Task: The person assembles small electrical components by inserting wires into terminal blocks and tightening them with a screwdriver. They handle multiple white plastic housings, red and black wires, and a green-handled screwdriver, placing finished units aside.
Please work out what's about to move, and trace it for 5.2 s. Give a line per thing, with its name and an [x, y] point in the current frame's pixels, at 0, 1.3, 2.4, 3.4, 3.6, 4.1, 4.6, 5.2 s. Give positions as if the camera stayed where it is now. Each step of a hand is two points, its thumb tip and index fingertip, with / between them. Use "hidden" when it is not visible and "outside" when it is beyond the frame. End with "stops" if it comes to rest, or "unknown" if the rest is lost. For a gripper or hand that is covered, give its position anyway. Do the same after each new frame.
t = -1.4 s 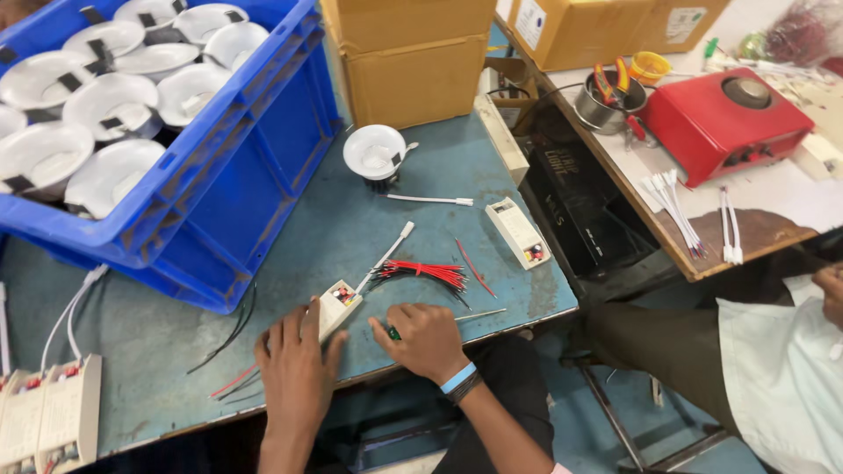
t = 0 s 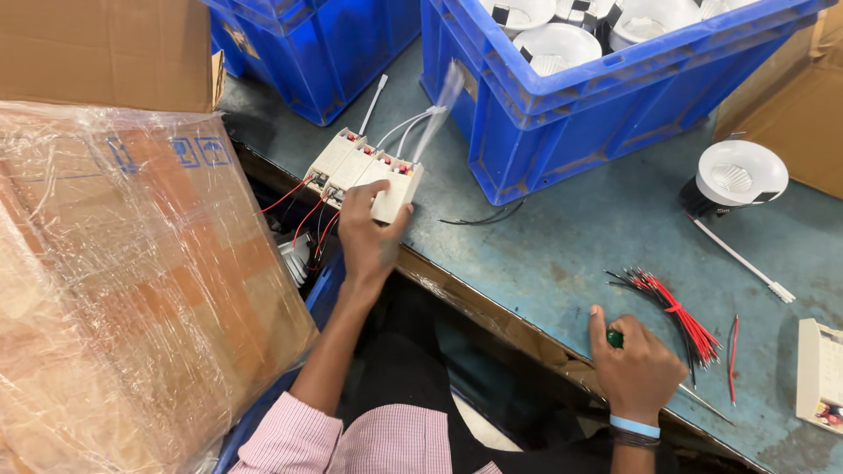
white plastic driver housing: [393, 195] [383, 195] [387, 187] [370, 184] stops
left hand: [407, 208]/[385, 186] [389, 207]/[374, 195] [405, 194]/[367, 151] [427, 141]/[413, 123] [414, 130]/[409, 121] [403, 115]/[401, 109] [416, 144]/[423, 144] [446, 200]/[454, 207]

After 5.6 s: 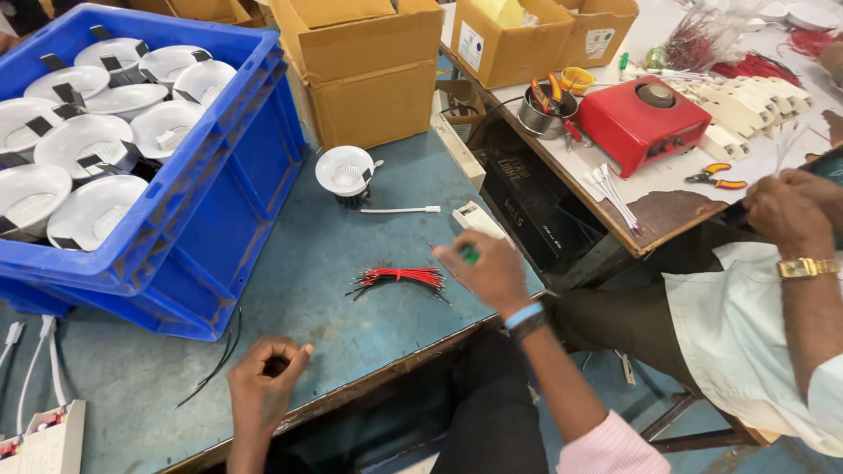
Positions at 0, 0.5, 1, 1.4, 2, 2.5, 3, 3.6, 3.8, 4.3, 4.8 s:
white plastic driver housing: [479, 222] [421, 247] [340, 339] [341, 341] [321, 346] [345, 348] [345, 348] [342, 349] [353, 340] [342, 354] [331, 344]
green-handled screwdriver: [490, 267] [481, 280] [403, 356] [397, 337] [388, 332] [436, 339] [443, 356] [375, 325] [408, 327] [384, 343] [348, 304]
short black wire: [216, 367] [216, 367] [216, 367] [234, 336] [240, 350] [248, 354] [267, 385] [273, 378] [270, 373] [287, 390] [273, 392]
left hand: [305, 344]/[292, 354] [297, 334]/[289, 343] [238, 357]/[217, 347] [234, 349]/[229, 350] [241, 358]/[247, 340] [255, 356]/[251, 347] [274, 381]/[272, 375] [277, 377]/[275, 375] [269, 376]/[270, 373] [284, 394]/[285, 391] [280, 389]/[276, 390]
right hand: [439, 256]/[458, 259] [429, 274]/[446, 243] [327, 352]/[348, 315] [338, 355]/[342, 303] [329, 356]/[327, 319] [387, 335]/[370, 317] [462, 333]/[464, 368] [346, 364]/[327, 320] [356, 366]/[344, 300] [362, 382]/[316, 351] [319, 286]/[344, 307]

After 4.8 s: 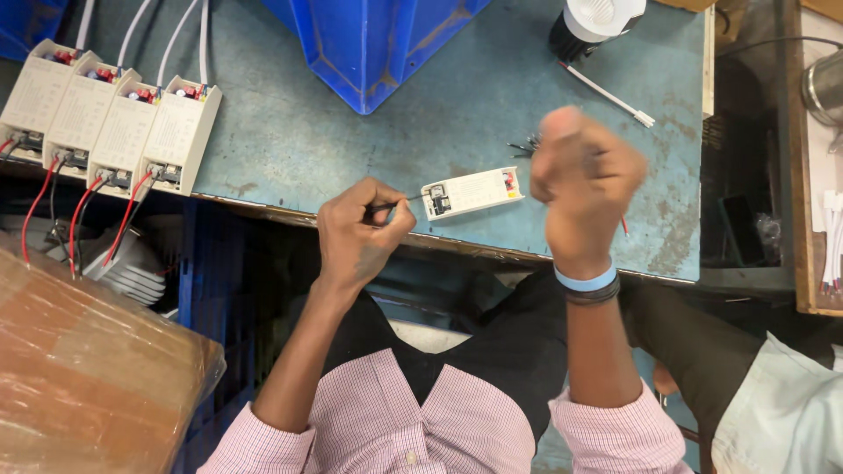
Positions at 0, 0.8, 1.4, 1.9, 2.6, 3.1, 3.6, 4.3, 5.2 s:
green-handled screwdriver: [566, 171] [490, 156] [480, 158] [626, 196] [645, 238] [520, 247] [534, 175] [481, 143] [473, 148]
short red wire: [623, 221] [623, 221] [623, 221] [615, 196] [606, 168] [453, 162] [378, 174] [402, 197] [415, 191]
left hand: [400, 204]/[395, 202] [407, 202]/[400, 200] [412, 199]/[408, 193] [358, 127]/[358, 116] [412, 201]/[416, 184] [408, 210]/[410, 189] [384, 184]/[379, 166] [417, 196]/[409, 188] [427, 191]/[418, 189]
right hand: [557, 130]/[549, 171] [537, 85]/[531, 148] [514, 92]/[510, 154] [583, 173]/[594, 163] [610, 193]/[620, 192] [470, 215]/[474, 211] [536, 126]/[508, 162] [525, 59]/[507, 133] [500, 82]/[484, 148]

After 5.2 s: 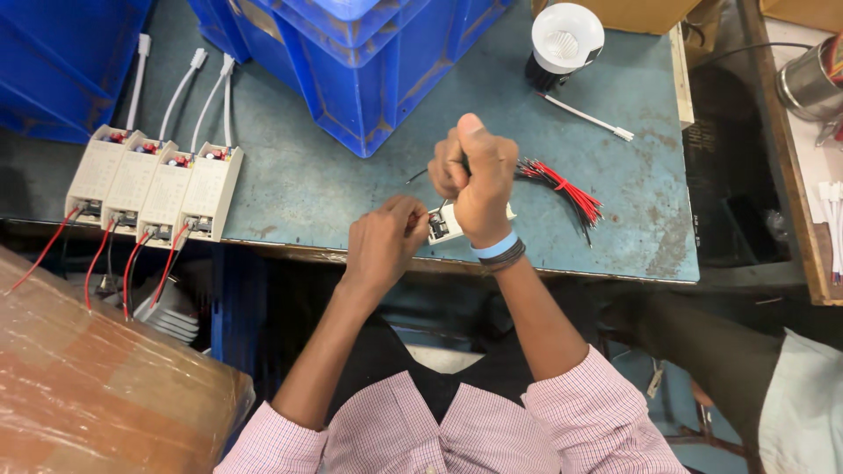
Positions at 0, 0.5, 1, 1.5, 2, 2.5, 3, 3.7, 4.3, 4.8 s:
white plastic driver housing: [456, 220] [474, 213] [452, 241] [461, 228] [464, 228] [471, 219] stops
green-handled screwdriver: [458, 178] [707, 385] [742, 446] [636, 181] [650, 241] [502, 313] [531, 284] [492, 296] [493, 314] [510, 295]
short black wire: [385, 234] [385, 234] [431, 202] [481, 166] [533, 236] [556, 232] stops
short red wire: [416, 220] [381, 233] [403, 156] [499, 170] [542, 243] [560, 236] stops
white connector cable: [587, 117] [587, 117] [587, 117] [578, 115] [591, 143] [450, 256] hidden hidden [439, 303] [414, 285]
left hand: [427, 219]/[419, 218] [471, 239]/[463, 193] [426, 241]/[465, 218] [470, 250]/[459, 202] [451, 241]/[469, 217] [445, 221]/[454, 206] [458, 281]/[462, 274] [435, 283]/[436, 280] [444, 275]/[451, 279] [443, 271]/[444, 265]
right hand: [474, 121]/[469, 176] [708, 429]/[666, 338] outside [607, 139]/[611, 124] [605, 207]/[608, 203] [465, 304]/[472, 297] [495, 265]/[486, 266] [467, 280]/[461, 279] [477, 279]/[468, 279] [491, 251]/[481, 250]

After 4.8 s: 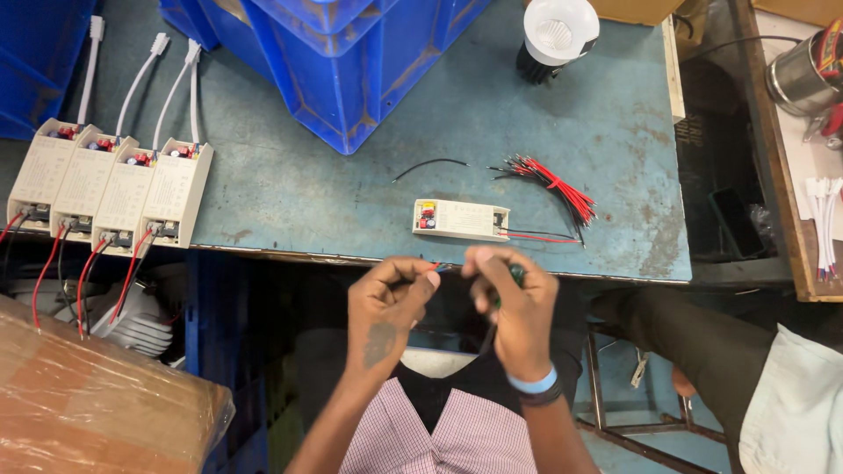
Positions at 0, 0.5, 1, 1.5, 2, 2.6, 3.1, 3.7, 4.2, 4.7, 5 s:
green-handled screwdriver: [503, 300] [536, 259] [506, 301] [477, 312] [586, 205] [495, 182] [491, 184] [490, 183] [489, 183] [482, 181] [491, 181]
white connector cable: [402, 291] [381, 272] [405, 285] [416, 313] [372, 246] [373, 245] [371, 245] [371, 245] [371, 243] [374, 237] [381, 238]
left hand: [432, 276]/[434, 270] [410, 256]/[411, 256] [430, 274]/[431, 272] [433, 266]/[438, 265] [432, 221]/[429, 216] [430, 216]/[427, 213] [432, 222]/[426, 214] [430, 223]/[425, 214] [429, 223]/[425, 215] [433, 222]/[429, 216] [438, 225]/[436, 216]
right hand: [482, 254]/[471, 253] [519, 248]/[491, 221] [470, 274]/[465, 258] [457, 268]/[448, 269] [662, 144]/[598, 220] [538, 116]/[525, 178] [528, 118]/[519, 180] [530, 116]/[520, 178] [527, 118]/[519, 178] [515, 116]/[511, 177] [527, 120]/[520, 179]

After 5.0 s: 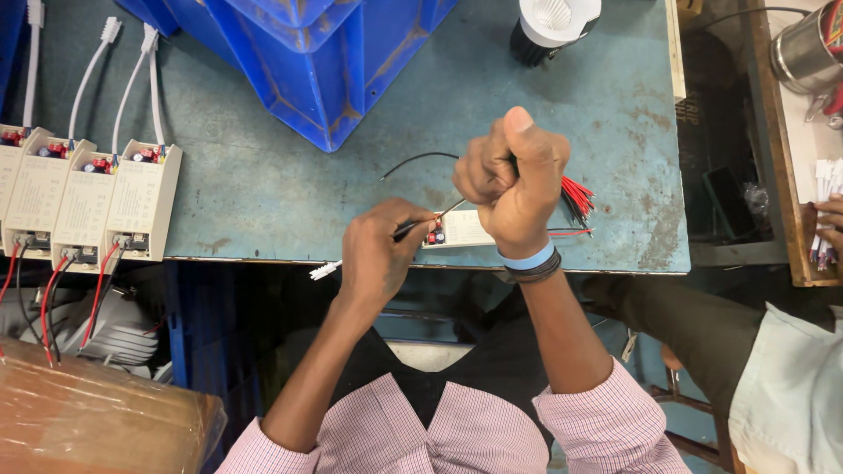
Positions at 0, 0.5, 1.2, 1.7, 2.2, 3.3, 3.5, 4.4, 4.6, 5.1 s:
green-handled screwdriver: [487, 183] [489, 185] [490, 180] [487, 175] [475, 167] [469, 181] [469, 175] [463, 186] stops
white connector cable: [370, 248] [368, 245] [363, 249] [369, 250] [373, 244] [397, 280] [407, 279] [404, 283] [405, 281] [405, 237]
left hand: [431, 224]/[428, 213] [430, 221]/[430, 205] [424, 211]/[424, 206] [435, 208]/[431, 200] [441, 213]/[430, 204] [434, 224]/[434, 205] [434, 218]/[429, 206] [418, 232]/[419, 205] [418, 228]/[412, 197] [421, 227]/[420, 215]
right hand: [526, 118]/[518, 179] [532, 115]/[520, 180] [534, 109]/[522, 174] [518, 113]/[508, 163] [504, 91]/[510, 159] [488, 106]/[497, 164] [485, 105]/[493, 164] [481, 118]/[483, 177] [478, 121]/[483, 180] [486, 121]/[489, 181]

